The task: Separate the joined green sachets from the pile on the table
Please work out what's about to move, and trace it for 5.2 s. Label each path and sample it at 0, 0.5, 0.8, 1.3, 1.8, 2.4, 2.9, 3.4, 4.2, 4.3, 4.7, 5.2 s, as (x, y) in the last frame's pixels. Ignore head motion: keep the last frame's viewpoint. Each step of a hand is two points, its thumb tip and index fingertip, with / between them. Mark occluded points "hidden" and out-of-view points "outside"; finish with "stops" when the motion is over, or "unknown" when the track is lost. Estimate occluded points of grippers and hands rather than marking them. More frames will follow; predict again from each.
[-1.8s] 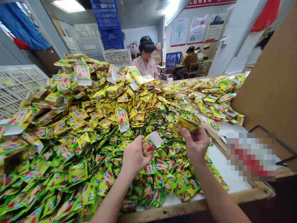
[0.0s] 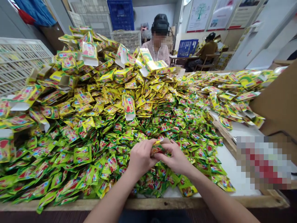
small yellow-green carton: (158, 147) (157, 141) (187, 119) hidden hidden hidden hidden hidden hidden hidden hidden hidden
small yellow-green carton: (129, 105) (129, 105) (129, 105) (129, 105) (129, 105) (129, 105) (130, 110) (139, 126) (154, 149) (156, 148) stops
bunch of yellow and green sachets: hidden hidden hidden hidden (177, 124) (167, 137) (175, 130) (184, 128) (163, 144) (166, 142) hidden hidden
left hand: (158, 150)/(155, 140) (153, 143)/(150, 137) (154, 145)/(150, 133) (142, 132)/(141, 129) (144, 114)/(147, 116) (161, 139)/(156, 141) (130, 111)/(139, 109) (139, 131)/(134, 117) (150, 149)/(151, 141) (153, 150)/(153, 140) (157, 152)/(156, 140) (160, 155)/(154, 141)
right hand: (153, 154)/(153, 156) (161, 143)/(167, 129) (189, 118)/(189, 114) (160, 124)/(152, 121) (169, 126)/(169, 122) (175, 132)/(169, 134) (174, 132)/(174, 127) (180, 132)/(182, 124) (162, 147)/(162, 140) (163, 144)/(165, 140) (162, 144)/(162, 144) (167, 142)/(162, 142)

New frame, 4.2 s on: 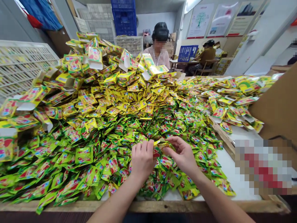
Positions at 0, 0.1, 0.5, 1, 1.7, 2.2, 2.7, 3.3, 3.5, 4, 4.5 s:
bunch of yellow and green sachets: hidden hidden hidden hidden hidden hidden hidden hidden (157, 114) (156, 136) (150, 142)
left hand: (150, 151)/(152, 142) (153, 152)/(154, 142) (158, 154)/(157, 142) (160, 157)/(155, 143) (162, 157)/(154, 140) (154, 149)/(151, 142) (149, 144)/(141, 131) (133, 137)/(132, 127) (135, 137)/(133, 132) (129, 137)/(132, 134) (150, 142)/(147, 144)
right hand: (163, 148)/(163, 142) (164, 146)/(166, 142) (163, 146)/(162, 146) (167, 144)/(163, 144) (160, 151)/(155, 151) (163, 147)/(164, 139) unknown

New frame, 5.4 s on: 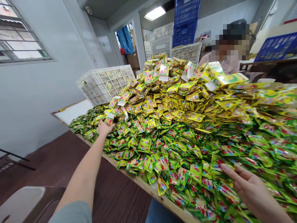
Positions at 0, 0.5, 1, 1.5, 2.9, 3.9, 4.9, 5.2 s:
small yellow-green carton: (110, 118) (182, 153) (208, 167) (205, 169) (209, 166) (201, 165) hidden hidden
bunch of yellow and green sachets: (224, 165) (242, 162) (243, 167) (232, 163) hidden hidden hidden hidden
bunch of yellow and green sachets: hidden hidden hidden hidden hidden hidden (209, 136) (234, 151)
left hand: (115, 123)/(104, 119) (175, 157)/(173, 143) (207, 171)/(208, 159) (205, 175)/(204, 159) (211, 173)/(203, 163) (206, 166)/(195, 158) (196, 157)/(197, 155) (178, 131)/(177, 127)
right hand: (220, 168)/(224, 168) (242, 163)/(241, 160) (235, 169)/(230, 163) (230, 166)/(227, 161) (218, 170)/(208, 166) (212, 169)/(218, 160) (205, 139)/(203, 135) (229, 150)/(227, 143)

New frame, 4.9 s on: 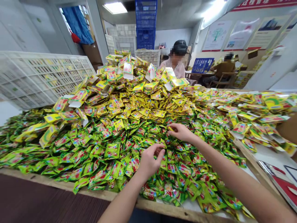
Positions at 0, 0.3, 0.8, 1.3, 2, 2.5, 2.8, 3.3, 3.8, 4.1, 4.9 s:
small yellow-green carton: (49, 136) (49, 136) (49, 136) (49, 136) (47, 133) (164, 145) (173, 150) (168, 154) (170, 156) (171, 156) (170, 153)
bunch of yellow and green sachets: (171, 128) (186, 137) (181, 146) (179, 152) (177, 149) (183, 155) (181, 157) (190, 153) (185, 149) hidden hidden
left hand: (162, 149)/(163, 147) (146, 129)/(145, 125) (167, 148)/(173, 147) (178, 168)/(182, 169) (53, 132)/(47, 128) (158, 149)/(151, 134) (162, 155)/(165, 141) (169, 157)/(164, 148) (170, 162)/(166, 152) (171, 163)/(166, 151) (170, 155)/(166, 149)
right hand: (168, 132)/(166, 129) (184, 137)/(182, 132) (184, 145)/(181, 145) (176, 156)/(175, 157) (177, 151)/(177, 148) (184, 156)/(178, 150) (183, 153)/(178, 147) (187, 153)/(185, 148) (182, 153)/(183, 148) (179, 153)/(179, 153) (174, 155)/(174, 147)

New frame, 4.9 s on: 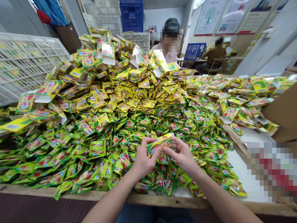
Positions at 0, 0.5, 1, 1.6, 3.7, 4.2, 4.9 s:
small yellow-green carton: (161, 145) (194, 114) hidden hidden hidden hidden hidden
small yellow-green carton: (26, 102) (26, 102) (26, 102) (26, 102) (90, 125) (166, 150) (158, 147)
bunch of yellow and green sachets: hidden hidden hidden (179, 132) (173, 136) (183, 144) hidden
left hand: (160, 148)/(155, 142) (152, 144)/(147, 134) (150, 141)/(149, 137) (131, 111)/(131, 110) (93, 131)/(85, 122) (168, 152)/(164, 141) (160, 153)/(156, 142)
right hand: (163, 147)/(164, 139) (198, 113)/(201, 111) (169, 117)/(166, 114) (176, 130)/(177, 132) (171, 138)/(171, 137) (178, 149)/(173, 148) (156, 155)/(155, 158)

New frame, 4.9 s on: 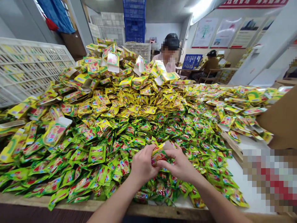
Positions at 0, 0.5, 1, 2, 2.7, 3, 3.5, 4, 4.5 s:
small yellow-green carton: (159, 154) (162, 148) hidden hidden hidden hidden hidden hidden hidden
small yellow-green carton: hidden hidden hidden hidden hidden (177, 76) (175, 128) (172, 151) (169, 147)
bunch of yellow and green sachets: hidden hidden hidden (184, 136) (189, 136) (192, 135) (219, 128) (185, 145) hidden
left hand: (161, 160)/(157, 148) (158, 152)/(153, 144) (157, 149)/(150, 137) (152, 114)/(154, 110) (190, 132)/(190, 126) (181, 86)/(182, 78) (179, 137)/(171, 121) (172, 154)/(170, 141) (171, 154)/(167, 141)
right hand: (157, 162)/(156, 165) (168, 148)/(177, 135) (209, 106)/(221, 101) (184, 135)/(181, 136) (194, 136)/(187, 135) (194, 132)/(189, 134) (216, 130)/(213, 130) (181, 148)/(179, 143) (175, 148)/(170, 149)

